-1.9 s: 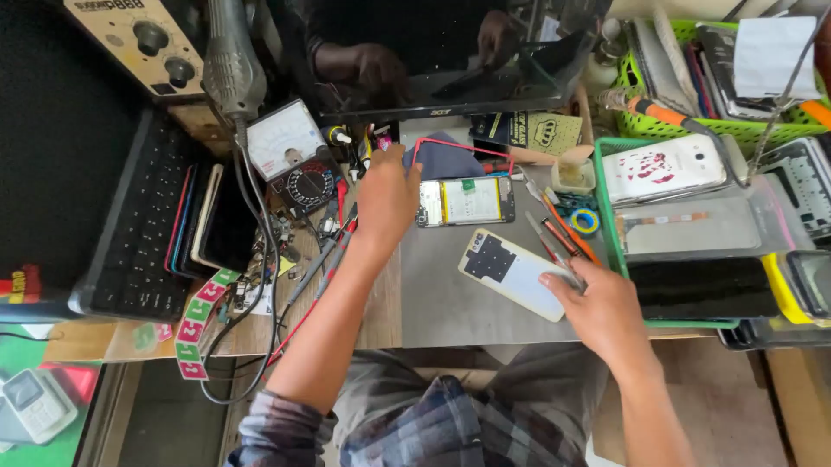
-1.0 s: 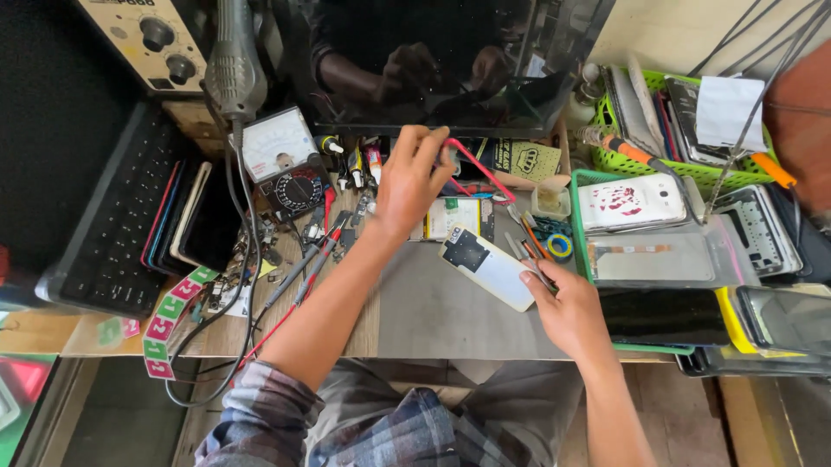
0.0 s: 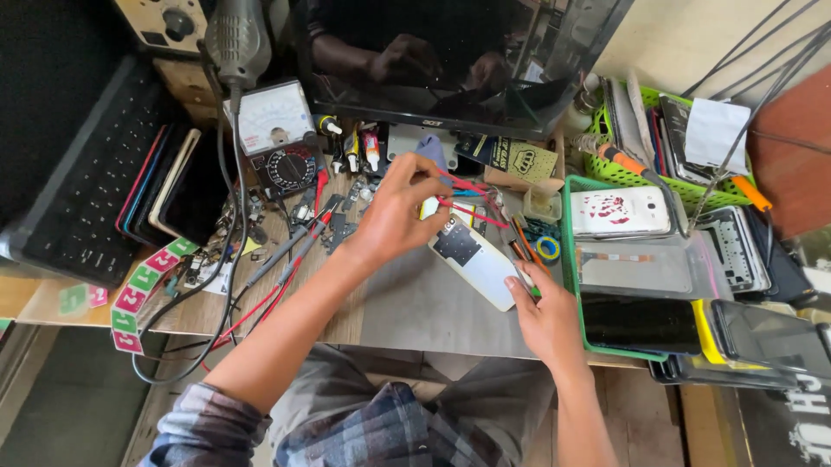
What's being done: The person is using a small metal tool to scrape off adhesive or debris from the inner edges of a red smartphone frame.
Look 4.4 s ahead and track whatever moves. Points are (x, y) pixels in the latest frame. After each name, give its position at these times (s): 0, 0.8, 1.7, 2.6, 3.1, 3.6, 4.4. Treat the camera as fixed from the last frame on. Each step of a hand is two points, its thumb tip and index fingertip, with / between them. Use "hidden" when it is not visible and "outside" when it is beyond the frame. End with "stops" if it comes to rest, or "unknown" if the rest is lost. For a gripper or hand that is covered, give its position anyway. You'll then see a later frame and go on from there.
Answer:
red smartphone frame: (461, 200) (452, 309) (432, 312) stops
gold and white phone back cover: (478, 262) (466, 195) stops
slim metal scraping tool: (527, 282) (504, 290) (501, 346) (492, 332) (490, 329) stops
left hand: (442, 202)/(447, 198) (408, 293)/(400, 289) (480, 336)/(457, 281) (475, 324)/(454, 280) stops
right hand: (508, 281)/(514, 269) (487, 305)/(488, 285) (512, 371)/(495, 326) (503, 360)/(485, 315) (502, 357)/(484, 311) (502, 357)/(485, 312) (499, 352)/(481, 306)

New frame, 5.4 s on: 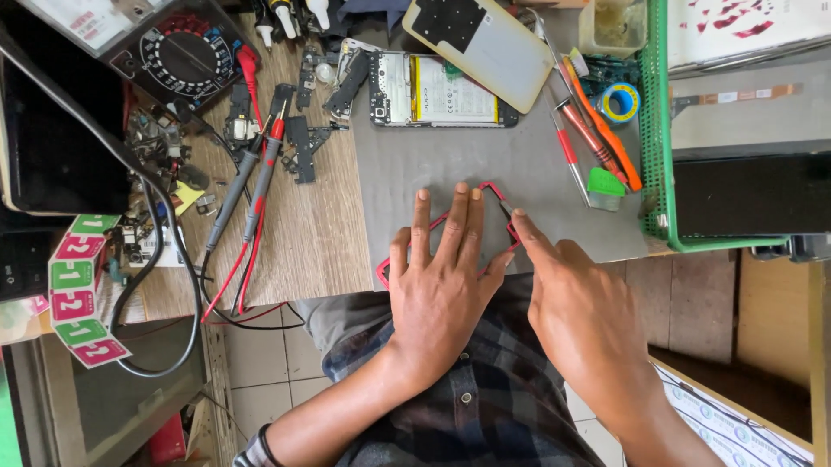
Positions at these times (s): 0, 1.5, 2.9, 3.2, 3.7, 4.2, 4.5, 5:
red smartphone frame: (449, 243) (451, 241) (463, 253) stops
slim metal scraping tool: (527, 239) (524, 238) (580, 287) (584, 282) (584, 283) (585, 276) (590, 275) (600, 276)
right hand: (545, 273)/(519, 215) (538, 274)/(516, 213) (537, 258)/(536, 255) (539, 256)/(543, 251) (540, 257)/(544, 252) (540, 251)/(543, 243) (545, 254)/(545, 244) (551, 252)/(552, 245)

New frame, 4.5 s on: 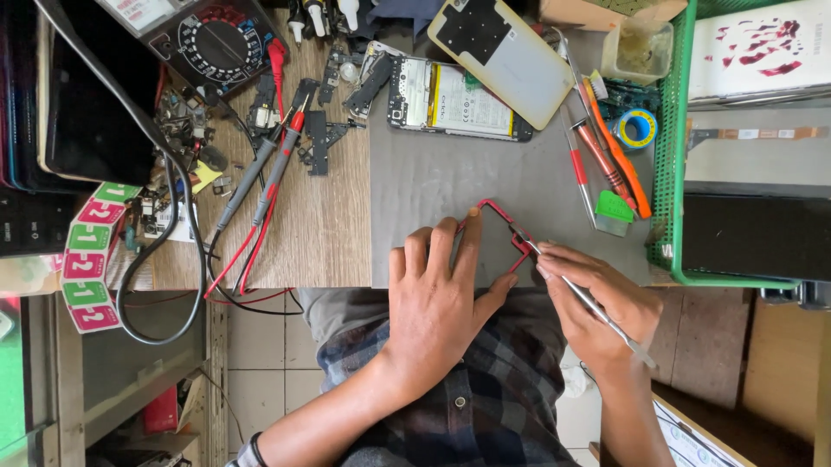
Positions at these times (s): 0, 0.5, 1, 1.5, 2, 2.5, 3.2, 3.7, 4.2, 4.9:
right hand: (540, 269)/(540, 260) (546, 268)/(547, 262) (534, 257)/(534, 253) (534, 254)/(533, 246) (535, 257)/(534, 251) (535, 263)/(538, 255) (529, 251)/(534, 245) (531, 249)/(535, 243) (530, 260)/(537, 254) (533, 253)/(537, 247)

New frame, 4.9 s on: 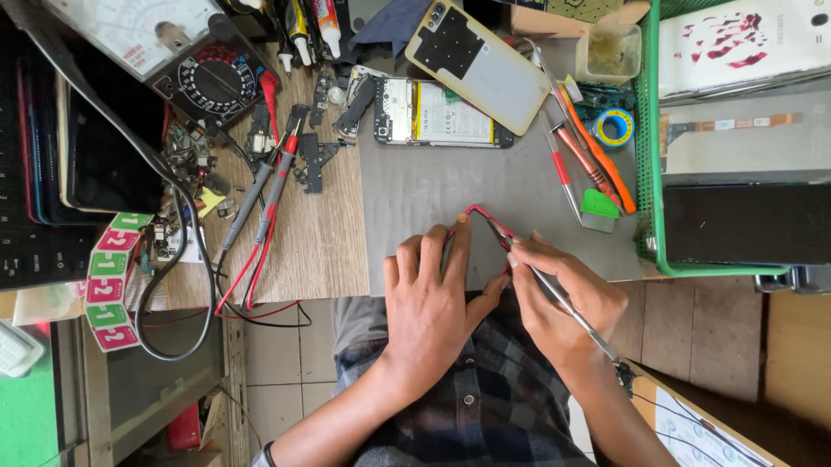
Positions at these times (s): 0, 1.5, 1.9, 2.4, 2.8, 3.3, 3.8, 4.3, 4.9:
slim metal scraping tool: (553, 292) (563, 299) (569, 304) (592, 296) (566, 306) (555, 299) (553, 298) (556, 293) (556, 293)
left hand: (504, 269)/(462, 220) (504, 270)/(465, 221) (505, 270)/(463, 222) (509, 275)/(464, 221) (494, 301)/(473, 220) (499, 285)/(473, 220) stops
right hand: (516, 254)/(519, 248) (527, 262)/(530, 258) (528, 267)/(530, 263) (549, 253)/(543, 254) (532, 269)/(536, 264) (523, 261)/(525, 258) stops

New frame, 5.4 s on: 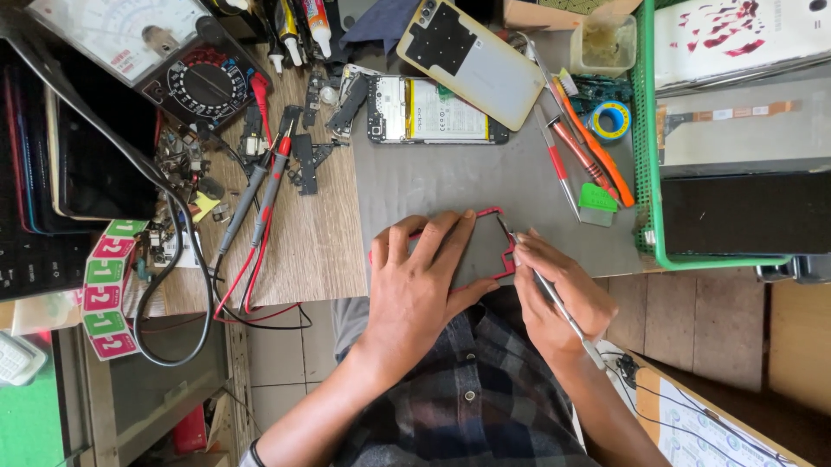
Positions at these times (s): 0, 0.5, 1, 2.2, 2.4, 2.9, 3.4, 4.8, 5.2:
slim metal scraping tool: (551, 292) (553, 286) (547, 290) (575, 274) (569, 274) (561, 288) (555, 288) (570, 284) (560, 283)
left hand: (499, 279)/(469, 217) (498, 279)/(470, 216) (499, 276)/(470, 214) (499, 282)/(469, 218) (497, 283)/(469, 218) (477, 277)/(471, 209) (507, 271)/(473, 210) stops
right hand: (520, 256)/(521, 250) (522, 249)/(524, 245) (521, 249)/(517, 243) (533, 245)/(526, 237) (529, 247)/(523, 239) (528, 249)/(523, 246) (528, 252)/(522, 250) (528, 249)/(528, 245) (520, 251)/(520, 243)

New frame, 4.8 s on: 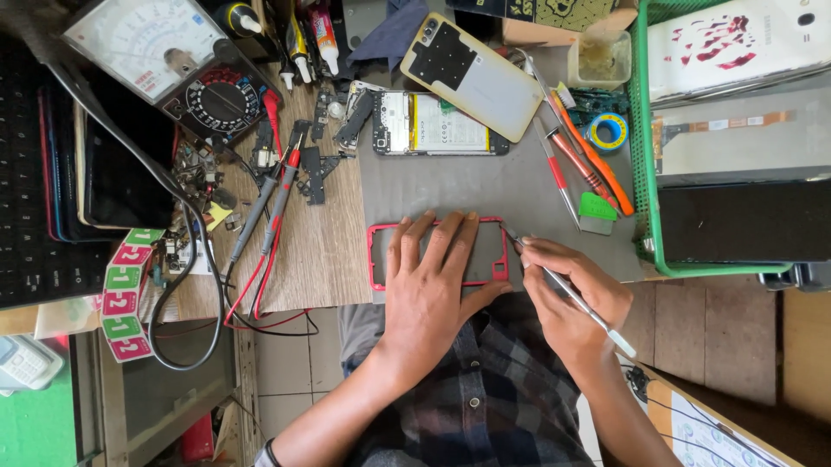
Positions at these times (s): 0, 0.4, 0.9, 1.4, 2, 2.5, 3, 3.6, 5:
slim metal scraping tool: (569, 291) (559, 289) (561, 289) (564, 290) (569, 288) (574, 283) (574, 280) (555, 309) (536, 306)
right hand: (527, 256)/(527, 253) (520, 259)/(520, 251) (523, 255)/(522, 250) (524, 257)/(526, 248) (528, 259)/(527, 251) (531, 258)/(529, 246) (527, 255)/(526, 242) (521, 262)/(522, 259) (513, 260)/(509, 259)

